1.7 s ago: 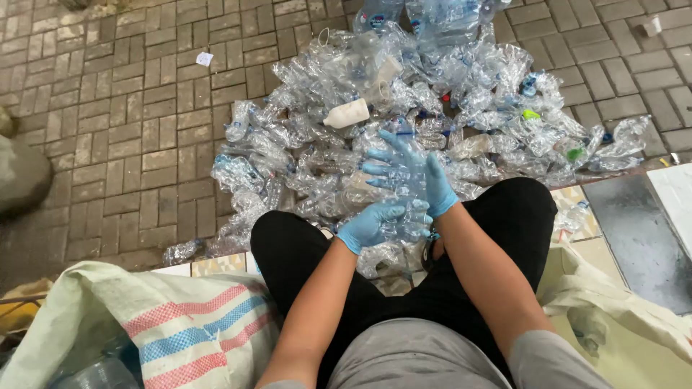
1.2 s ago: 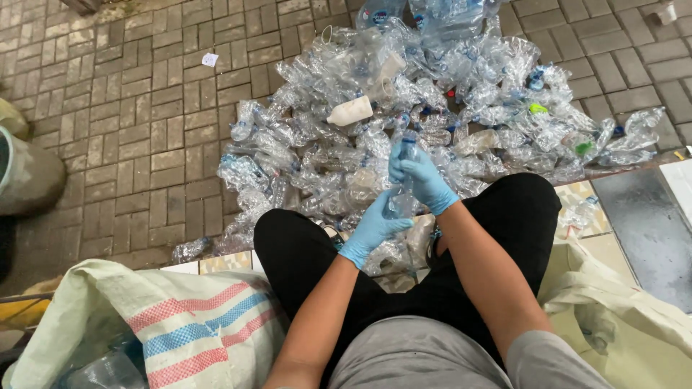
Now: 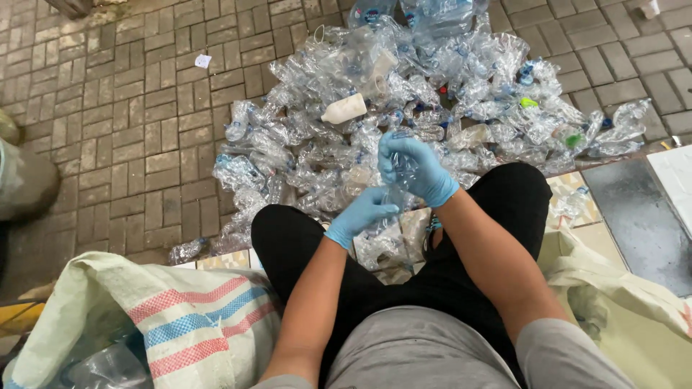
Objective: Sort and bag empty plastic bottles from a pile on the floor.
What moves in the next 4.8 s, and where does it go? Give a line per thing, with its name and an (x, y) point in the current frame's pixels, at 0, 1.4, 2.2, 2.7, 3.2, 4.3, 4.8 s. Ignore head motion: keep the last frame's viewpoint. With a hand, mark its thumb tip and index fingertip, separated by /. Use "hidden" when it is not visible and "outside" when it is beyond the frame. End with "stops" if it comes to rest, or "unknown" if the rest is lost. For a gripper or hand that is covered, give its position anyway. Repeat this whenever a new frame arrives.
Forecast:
clear plastic bottle with blue cap: (398, 179) (390, 197) (381, 168) (379, 147) (436, 158) (579, 305) (579, 305)
left hand: (398, 213)/(395, 207) (381, 209)/(394, 225) (397, 187)/(392, 189) (407, 166)/(401, 159) (471, 207)/(473, 181) (525, 258)/(547, 218) (497, 211)/(496, 182)
right hand: (390, 137)/(383, 146) (386, 178)/(376, 171) (371, 157)/(374, 150) (375, 132)/(377, 131) (432, 130)/(445, 113) (687, 303)/outside outside

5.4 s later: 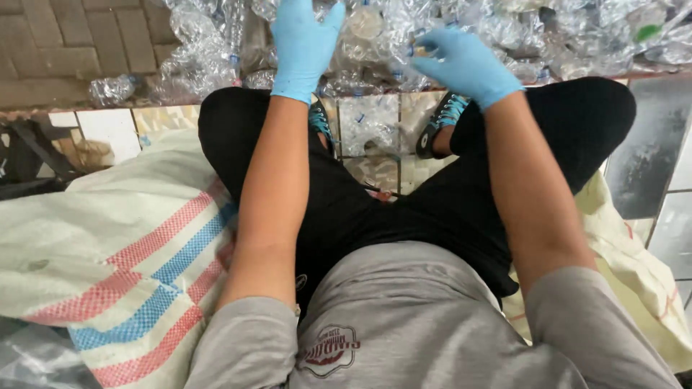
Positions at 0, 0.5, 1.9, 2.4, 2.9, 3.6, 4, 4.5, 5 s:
clear plastic bottle with blue neck: (370, 130) (362, 149) (418, 142) (382, 88) (374, 109) (374, 155) (379, 156) (384, 145) (381, 146)
right hand: (421, 67)/(422, 48) (352, 125)/(366, 115) (486, 79)/outside (400, 56)/(387, 11) (403, 56)/(365, 15) (408, 91)/(372, 72) (410, 77)/(383, 70) (417, 59)/(384, 57) (410, 56)/(380, 56)

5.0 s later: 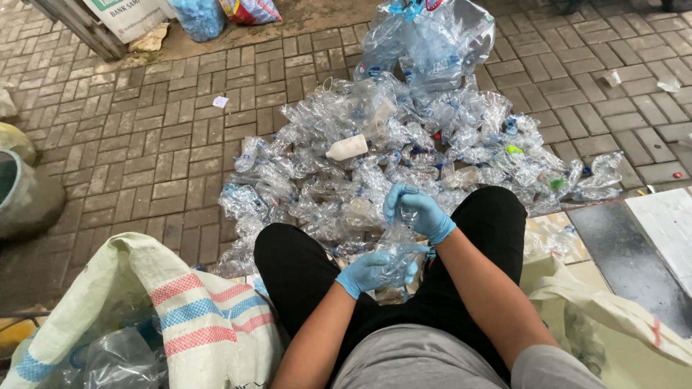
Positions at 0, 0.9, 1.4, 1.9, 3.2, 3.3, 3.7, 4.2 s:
clear plastic bottle with blue neck: (398, 242) (403, 241) (388, 218) (384, 221) (398, 241) (404, 244) (398, 246) (404, 230)
left hand: (384, 257)/(414, 246) (407, 261)/(411, 255) (411, 242)/(392, 228) (398, 243)/(391, 235) (414, 251)/(411, 260) (410, 248)/(415, 260) (405, 249)/(407, 250) (406, 229)/(410, 249)
right hand: (405, 195)/(389, 201) (402, 194)/(393, 204) (374, 201)/(376, 203) (370, 203)/(378, 200) (393, 215)/(383, 222) (405, 211)/(381, 215) (392, 209)/(379, 220) (400, 192)/(394, 204)

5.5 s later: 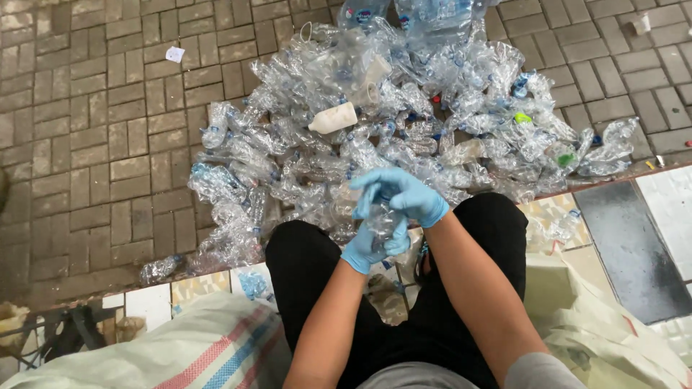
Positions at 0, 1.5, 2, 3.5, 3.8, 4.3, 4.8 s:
clear plastic bottle with blue neck: (382, 218) (602, 329) (631, 360) (590, 319) hidden hidden hidden
left hand: (376, 197)/(395, 232) (582, 293)/(605, 306) (610, 325)/(635, 336) (590, 269)/(613, 266) (515, 222)/(536, 213) (302, 140)/(311, 125) (296, 141)/(288, 125)
right hand: (399, 205)/(356, 181) outside (684, 383)/(679, 382) (689, 318)/outside (624, 254)/(632, 249) (381, 156)/(380, 150) (390, 206)/(393, 203)

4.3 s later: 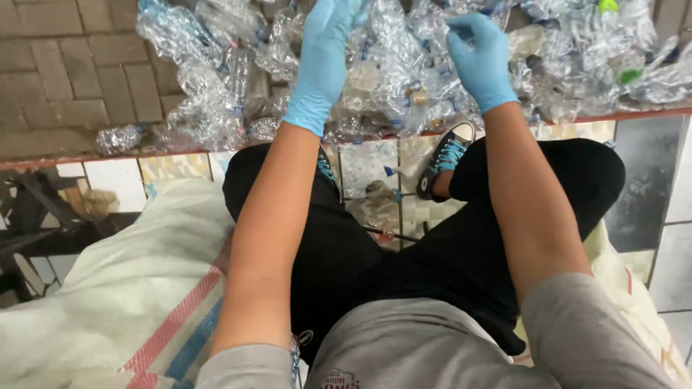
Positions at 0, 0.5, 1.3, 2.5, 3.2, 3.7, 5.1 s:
crumpled clear bottle with blue neck: hidden (410, 114) (401, 108) (417, 187) (410, 175) (411, 182) (421, 211)
left hand: (349, 5)/outside outside (398, 162)/(398, 107) (416, 228)/(435, 211) (389, 167)/(393, 158) (383, 146)/(408, 128) (410, 260)/(445, 245)
right hand: (451, 38)/(452, 27) (424, 103)/(428, 99) (420, 73)/(422, 38) (419, 144)/(413, 118) (423, 150)/(407, 121) (398, 157)/(400, 127) (442, 154)/(398, 148)

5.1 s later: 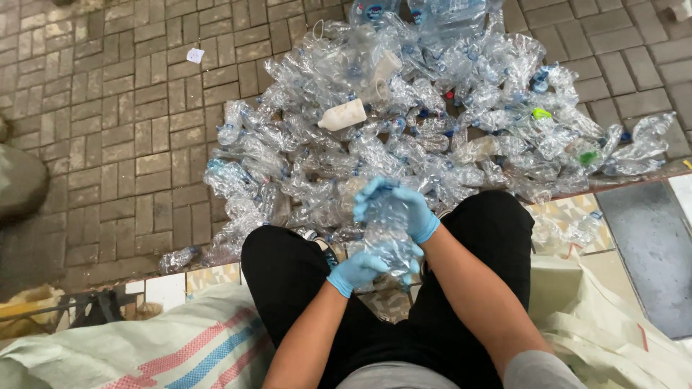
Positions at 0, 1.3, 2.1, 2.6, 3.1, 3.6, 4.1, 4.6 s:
crumpled clear bottle with blue neck: (387, 229) (397, 229) (388, 205) (383, 200) (391, 228) (403, 261) (399, 227) (393, 202)
left hand: (385, 269)/(408, 255) (376, 235)/(413, 245) (408, 224)/(406, 225) (401, 218)/(401, 210) (366, 246)/(408, 250) (379, 268)/(420, 262) (396, 254)/(411, 247) (403, 227)/(403, 222)
right hand: (392, 188)/(369, 189) (396, 175)/(388, 191) (372, 187)/(377, 187) (369, 181)/(376, 179) (406, 189)/(365, 184) (416, 216)/(382, 221) (393, 177)/(380, 200) (391, 159)/(382, 171)

